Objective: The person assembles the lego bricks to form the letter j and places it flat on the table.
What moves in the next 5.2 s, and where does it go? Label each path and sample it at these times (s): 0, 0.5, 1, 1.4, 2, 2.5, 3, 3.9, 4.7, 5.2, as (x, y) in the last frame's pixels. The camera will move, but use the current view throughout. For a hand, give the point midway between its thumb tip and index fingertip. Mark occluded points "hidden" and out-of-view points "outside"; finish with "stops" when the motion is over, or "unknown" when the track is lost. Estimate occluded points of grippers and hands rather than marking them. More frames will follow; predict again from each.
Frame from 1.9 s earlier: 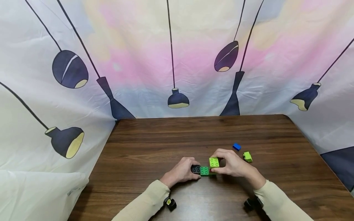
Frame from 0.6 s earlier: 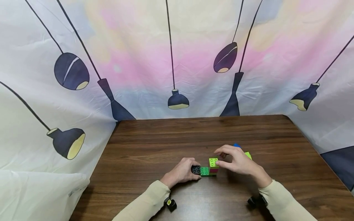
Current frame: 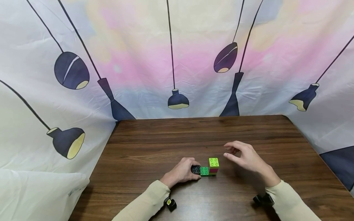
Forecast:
right hand: (221, 152) (227, 150) (232, 151) (236, 153) (240, 155) (243, 157) (244, 157) (244, 155) (243, 158) (243, 161)

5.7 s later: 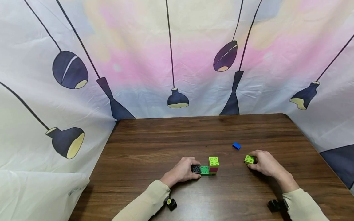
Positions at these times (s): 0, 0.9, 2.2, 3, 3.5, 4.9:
lime green square lego brick: (249, 160) (245, 156) (231, 147) (224, 148) (220, 151) (213, 158)
right hand: (245, 161) (240, 157) (225, 149) (218, 150) (214, 154) (206, 161)

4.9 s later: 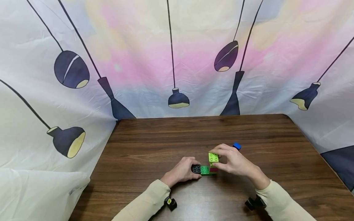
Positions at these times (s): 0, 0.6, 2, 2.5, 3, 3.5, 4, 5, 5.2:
lime green square lego brick: (213, 158) (215, 159) (215, 159) (215, 157) (214, 153) (213, 150) (212, 147) stops
left hand: (197, 173) (197, 173) (197, 173) (197, 173) (198, 171) (197, 168) stops
right hand: (207, 161) (208, 161) (208, 161) (208, 158) (208, 154) (207, 152) (207, 150) (206, 147) (206, 148)

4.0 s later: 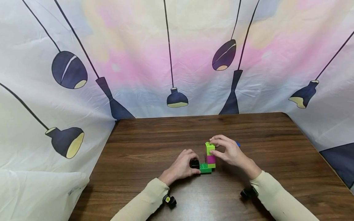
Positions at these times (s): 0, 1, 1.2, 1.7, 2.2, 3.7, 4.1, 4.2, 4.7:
black, green, pink and lime lego assembly: (206, 165) (206, 164) (206, 166) (206, 169) (206, 172) (207, 181) stops
lime green square lego brick: (210, 146) (210, 145) (209, 145) (208, 149) (208, 151) (208, 160) stops
left hand: (196, 167) (194, 165) (194, 167) (194, 172) (194, 175) (194, 185) stops
right hand: (206, 149) (205, 146) (204, 147) (204, 151) (204, 153) (203, 161) stops

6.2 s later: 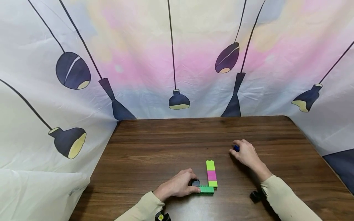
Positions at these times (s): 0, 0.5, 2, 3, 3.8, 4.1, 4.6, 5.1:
small blue lego brick: (236, 148) (236, 148) (226, 146) (212, 147) (209, 150) (209, 150) (208, 152) hidden
right hand: (228, 146) (230, 149) (222, 146) (208, 148) (205, 149) stops

